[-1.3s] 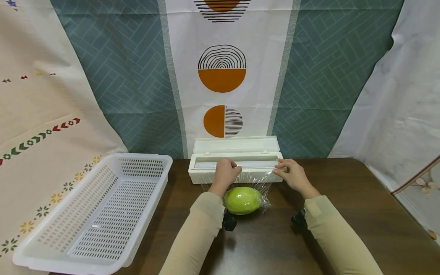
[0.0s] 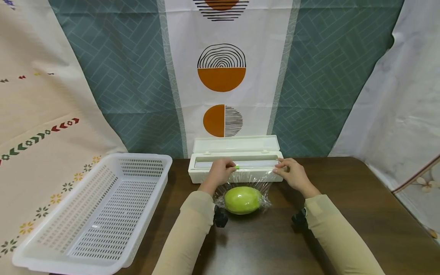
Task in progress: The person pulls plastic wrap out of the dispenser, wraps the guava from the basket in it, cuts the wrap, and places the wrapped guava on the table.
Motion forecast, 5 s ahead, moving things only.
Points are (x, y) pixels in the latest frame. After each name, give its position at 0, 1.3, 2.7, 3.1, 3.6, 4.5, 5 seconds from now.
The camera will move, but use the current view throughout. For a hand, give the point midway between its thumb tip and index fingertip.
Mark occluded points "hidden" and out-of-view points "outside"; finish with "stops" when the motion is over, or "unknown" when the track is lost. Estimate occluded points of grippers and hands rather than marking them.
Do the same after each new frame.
green slide cutter: (236, 168) (233, 168) (226, 168) (225, 168) (223, 168) (220, 168) (219, 168)
left hand: (234, 168) (230, 168) (223, 168) (222, 168) (220, 168) (218, 168) (216, 168)

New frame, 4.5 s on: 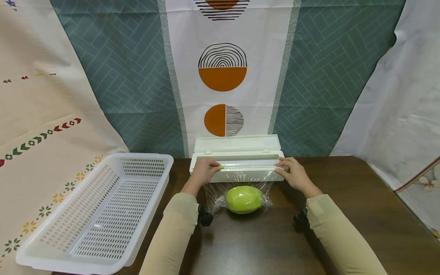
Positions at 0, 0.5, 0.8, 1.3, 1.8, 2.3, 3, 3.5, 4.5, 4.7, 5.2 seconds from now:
green slide cutter: (221, 167) (220, 167) (219, 167) (218, 167) (217, 167) (216, 168) (215, 168) (214, 168) (215, 167) (214, 168) (210, 168)

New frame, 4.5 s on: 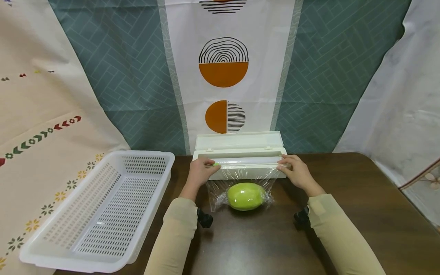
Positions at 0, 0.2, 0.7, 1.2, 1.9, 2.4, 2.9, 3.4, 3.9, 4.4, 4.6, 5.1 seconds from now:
green slide cutter: (217, 165) (216, 165) (211, 165) (210, 166) (208, 166) (206, 166) (204, 166) (204, 166) (202, 166) (200, 166) stops
left hand: (216, 165) (216, 164) (215, 164) (213, 164) (210, 164) (209, 164) (207, 164) (207, 165) (204, 164) stops

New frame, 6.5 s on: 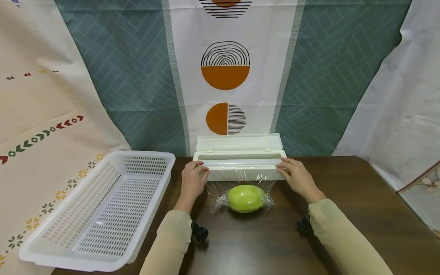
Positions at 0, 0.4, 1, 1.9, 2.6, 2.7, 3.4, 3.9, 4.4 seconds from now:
clear plastic wrap sheet: (245, 180) (245, 181) (245, 187) (245, 192) (246, 198) (246, 198) (247, 197) (255, 197) (257, 196)
left hand: (207, 172) (204, 173) (203, 178) (204, 194) (207, 194) (207, 190) (238, 191) (254, 203) (251, 204)
right hand: (276, 169) (277, 172) (279, 176) (283, 194) (284, 203) (284, 203) (285, 200) (284, 197) (271, 197)

